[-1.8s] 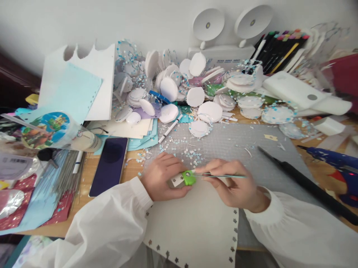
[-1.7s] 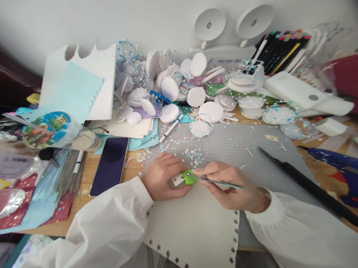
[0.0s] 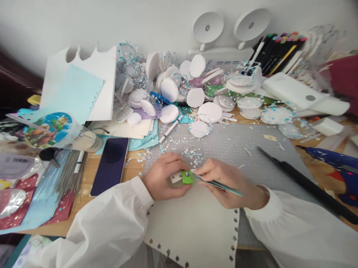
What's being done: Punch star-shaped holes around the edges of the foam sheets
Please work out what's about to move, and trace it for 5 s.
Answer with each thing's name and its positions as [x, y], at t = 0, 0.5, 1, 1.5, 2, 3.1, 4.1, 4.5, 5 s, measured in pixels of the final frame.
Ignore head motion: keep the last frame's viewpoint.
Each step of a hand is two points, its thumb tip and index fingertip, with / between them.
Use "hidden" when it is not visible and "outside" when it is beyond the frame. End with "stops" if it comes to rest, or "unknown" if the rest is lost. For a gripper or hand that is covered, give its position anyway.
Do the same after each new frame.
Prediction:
teal tweezers: [219, 186] [217, 189] [217, 182] [219, 172] [216, 170] [216, 169] [216, 166] stops
left hand: [190, 185]/[192, 173] [191, 185]/[192, 173] [190, 183]/[191, 173] [192, 187]/[191, 173] [193, 186]/[192, 166] [194, 184]/[192, 166] [189, 183]/[193, 166] [189, 185]/[193, 168] [189, 184]/[192, 162]
right hand: [205, 185]/[203, 186] [207, 184]/[198, 188] [206, 179]/[201, 183] [205, 176]/[208, 174] [201, 174]/[203, 173] [202, 171]/[205, 172] [203, 172]/[206, 170] [201, 170]/[206, 172] [202, 167]/[206, 167]

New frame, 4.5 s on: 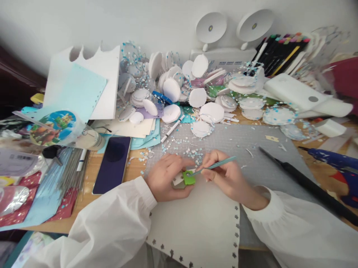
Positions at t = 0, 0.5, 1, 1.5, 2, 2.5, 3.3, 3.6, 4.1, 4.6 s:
green star hole punch: [189, 178] [189, 179] [190, 179] [190, 183] [190, 177] [188, 170] [191, 178] stops
teal tweezers: [215, 165] [216, 164] [214, 162] [217, 154] [243, 138] [229, 150] stops
cream foam sheet with star holes: [195, 221] [195, 220] [195, 220] [196, 219] [195, 218] [196, 215] [204, 227] stops
left hand: [190, 185]/[195, 168] [191, 184]/[194, 162] [192, 187]/[194, 163] [192, 191]/[197, 167] [192, 187]/[191, 161] [192, 177]/[185, 156] [127, 159]/[100, 149] [128, 157]/[101, 145] [130, 158]/[100, 147] [136, 156]/[113, 144]
right hand: [203, 170]/[208, 172] [204, 167]/[208, 167] [202, 167]/[207, 168] [208, 155]/[211, 155] [233, 142]/[232, 143] [205, 170]/[204, 152] [191, 188]/[186, 175] [192, 189]/[187, 176] [192, 188]/[186, 176] [193, 187]/[187, 173]

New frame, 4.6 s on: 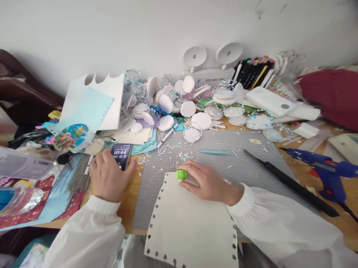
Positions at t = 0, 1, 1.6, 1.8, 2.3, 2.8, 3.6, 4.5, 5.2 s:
green star hole punch: [181, 175] [188, 169] [189, 174] [190, 173] [186, 177] [186, 174] [185, 174] [185, 168] [186, 168]
cream foam sheet with star holes: [191, 219] [188, 211] [189, 214] [189, 214] [191, 220] [187, 214] [187, 212] stops
left hand: [136, 158]/[117, 148] [176, 165]/[169, 177] [178, 174]/[176, 181] [178, 174]/[176, 180] [191, 190]/[177, 177] [180, 171]/[172, 176] [189, 184]/[181, 171] [130, 161]/[111, 153] [89, 166]/[104, 168]
right hand: [182, 183]/[177, 171] [186, 179]/[182, 163] [186, 184]/[183, 171] [185, 182]/[185, 172] [184, 182]/[185, 179] [182, 183]/[183, 174] [185, 175]/[184, 174] [182, 175]/[180, 167] [182, 175]/[180, 166]

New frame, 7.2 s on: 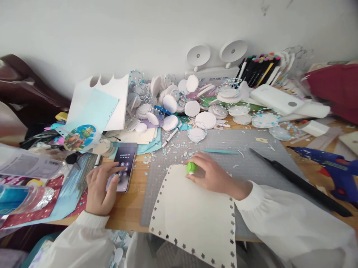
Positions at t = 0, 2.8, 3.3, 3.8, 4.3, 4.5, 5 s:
left hand: [118, 175]/[121, 165] [176, 252]/[149, 265] [137, 172]/[128, 165] [135, 162]/[115, 161] stops

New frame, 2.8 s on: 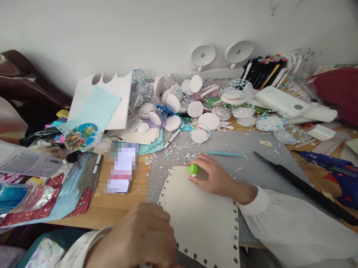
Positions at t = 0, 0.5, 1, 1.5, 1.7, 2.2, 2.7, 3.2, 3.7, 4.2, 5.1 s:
left hand: [182, 261]/outside [139, 174]/[130, 166] [136, 163]/[115, 161] [135, 162]/[117, 163] [135, 162]/[117, 163] [136, 162]/[117, 162] [135, 161]/[116, 162] [136, 161]/[116, 163] [135, 162]/[117, 163] [139, 159]/[116, 154] [187, 170]/[187, 179]
right hand: [191, 177]/[188, 168] [191, 177]/[189, 168] [191, 176]/[188, 167] [191, 176]/[189, 168] [191, 176]/[189, 168] [191, 177]/[189, 168] [191, 177]/[189, 168] [191, 177]/[188, 168] [191, 177]/[189, 168] [191, 177]/[188, 167] [196, 185]/[192, 168]

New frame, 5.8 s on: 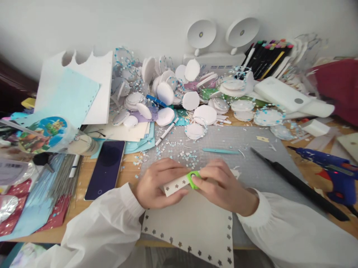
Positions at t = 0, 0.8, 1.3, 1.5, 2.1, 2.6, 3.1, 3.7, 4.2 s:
green star hole punch: [194, 179] [188, 175] [187, 174] [188, 175] [189, 177] [190, 177] [190, 182] [190, 182] [189, 174]
teal tweezers: [222, 151] [219, 151] [223, 140] [216, 144] [212, 159] [209, 158] [219, 146] [227, 138] [219, 137]
left hand: [188, 191]/[196, 174] [184, 182]/[191, 167] [184, 182]/[191, 167] [185, 183]/[191, 169] [186, 184]/[191, 170] [187, 187]/[192, 171] [187, 191]/[195, 176] [189, 193]/[195, 177] [187, 174]/[188, 175]
right hand: [197, 181]/[191, 185] [212, 154]/[207, 149] [223, 144]/[224, 142] [217, 146]/[222, 140] [204, 169]/[202, 164] [203, 167]/[203, 162] [211, 151]/[212, 148] [220, 143]/[220, 141] [215, 153]/[213, 142]

